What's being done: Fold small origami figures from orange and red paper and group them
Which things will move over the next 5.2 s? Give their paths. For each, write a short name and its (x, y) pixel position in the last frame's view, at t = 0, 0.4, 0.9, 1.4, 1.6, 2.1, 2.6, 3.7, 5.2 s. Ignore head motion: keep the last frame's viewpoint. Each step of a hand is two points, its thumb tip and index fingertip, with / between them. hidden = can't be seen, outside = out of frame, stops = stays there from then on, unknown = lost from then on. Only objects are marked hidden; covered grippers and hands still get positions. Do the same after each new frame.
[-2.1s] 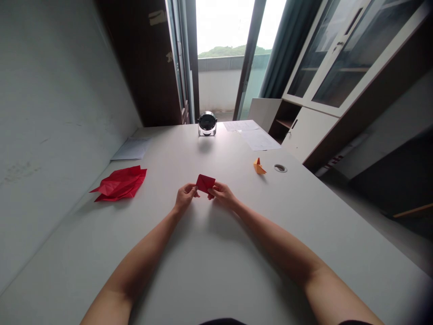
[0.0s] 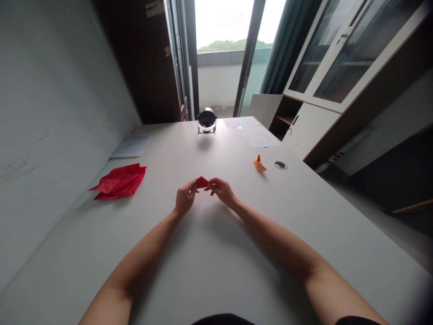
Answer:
red origami boat: (202, 182) (202, 186) (202, 187) (203, 191) (203, 192) (203, 193) (202, 192) (203, 192) (203, 184)
left hand: (197, 186)/(200, 178) (197, 187)/(200, 180) (199, 187)/(202, 184) (201, 188)/(203, 189) (202, 189)/(204, 189) (202, 189)/(204, 190) (201, 187)/(202, 189) (201, 188)/(202, 192) (201, 187)/(202, 188)
right hand: (208, 185)/(208, 185) (207, 186)/(205, 183) (207, 185)/(204, 184) (207, 187)/(205, 189) (207, 188)/(205, 190) (207, 189)/(204, 191) (206, 190)/(204, 191) (208, 186)/(214, 193) (206, 189)/(209, 195)

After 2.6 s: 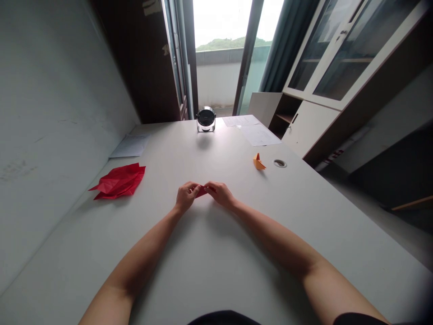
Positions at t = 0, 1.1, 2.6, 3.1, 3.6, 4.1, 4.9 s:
red origami boat: (202, 191) (202, 191) (202, 183) (201, 181) (202, 186) (203, 186) (207, 188)
right hand: (205, 189)/(203, 190) (208, 185)/(214, 191) (206, 188)/(209, 193) (205, 188)/(214, 194) (206, 188)/(209, 196) (207, 187)/(210, 194) (209, 189)/(209, 189)

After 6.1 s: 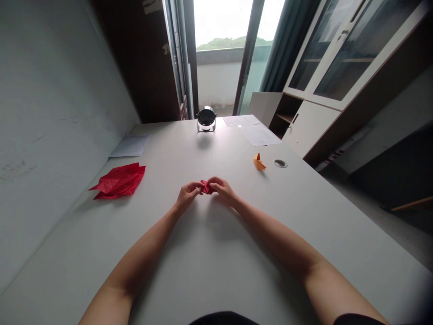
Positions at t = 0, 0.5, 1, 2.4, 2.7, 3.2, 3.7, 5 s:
left hand: (202, 188)/(204, 186) (201, 188)/(201, 183) (200, 186)/(200, 186) (203, 190)/(204, 190) (199, 189)/(201, 190) (194, 182)/(194, 183) (196, 184)/(196, 184) (196, 187)/(197, 185)
right hand: (210, 185)/(208, 184) (203, 191)/(203, 187) (204, 194)/(203, 193) (206, 189)/(205, 191) (207, 188)/(207, 191) (211, 189)/(210, 189) (205, 192)/(201, 187) (209, 187)/(208, 188)

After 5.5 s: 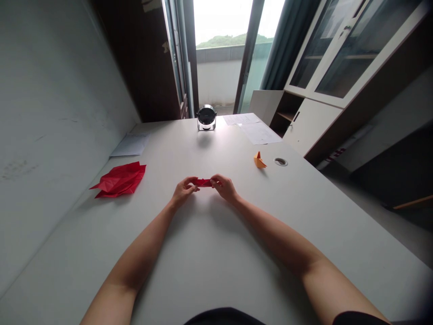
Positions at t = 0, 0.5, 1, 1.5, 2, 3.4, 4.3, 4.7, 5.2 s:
red origami boat: (203, 182) (202, 182) (204, 186) (205, 188) (203, 186) (237, 161) (259, 159) stops
left hand: (199, 186)/(198, 179) (197, 184)/(196, 178) (199, 185)/(200, 182) (202, 189)/(204, 188) (197, 187)/(198, 187) (192, 184)/(194, 178) (193, 186)/(196, 181) (188, 182)/(191, 180) (136, 184)/(125, 176)
right hand: (212, 181)/(210, 182) (212, 183)/(209, 185) (207, 189)/(206, 186) (206, 189)/(206, 190) (208, 186)/(209, 189) (242, 168)/(241, 167) (263, 164)/(265, 163) (247, 164)/(246, 165) (216, 181)/(215, 183)

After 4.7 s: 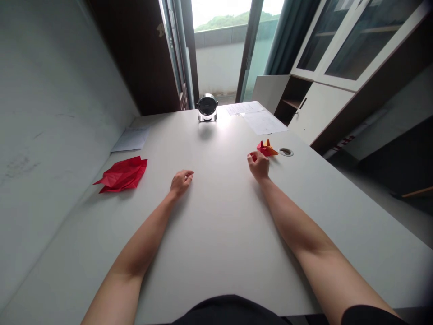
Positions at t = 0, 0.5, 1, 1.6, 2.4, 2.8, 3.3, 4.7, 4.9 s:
creased red paper sheet: (123, 173) (121, 175) (130, 172) (202, 173) (201, 187) (205, 179) (203, 179) (206, 181) (206, 182)
left hand: (191, 176)/(194, 174) (138, 180)/(127, 172) (144, 175)/(146, 170) (208, 172)/(209, 169) (199, 169)/(199, 168) (203, 182)/(203, 172) (200, 180)/(197, 169) (191, 180)/(196, 179) (191, 180)/(197, 180)
right hand: (250, 156)/(250, 156) (219, 174)/(218, 176) (219, 174)/(219, 177) (222, 169)/(219, 171) (212, 187)/(207, 178) (215, 180)/(212, 170) (211, 184)/(209, 171) (221, 174)/(221, 160) (220, 179)/(214, 175)

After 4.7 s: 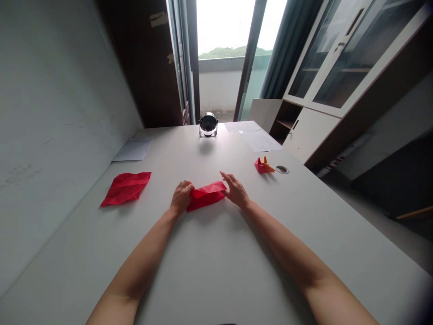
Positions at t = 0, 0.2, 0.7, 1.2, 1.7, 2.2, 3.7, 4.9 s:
left hand: (190, 192)/(195, 192) (190, 192)/(196, 193) (189, 192)/(196, 191) (194, 193)/(195, 190) (192, 193)/(192, 182) (192, 193)/(200, 188) (201, 196)/(203, 190) (206, 200)/(207, 193)
right hand: (220, 188)/(220, 174) (219, 192)/(213, 189) (216, 196)/(213, 192) (216, 194)/(213, 192) (217, 193)/(217, 180) (219, 191)/(215, 178) (213, 195)/(209, 194) (219, 190)/(218, 191)

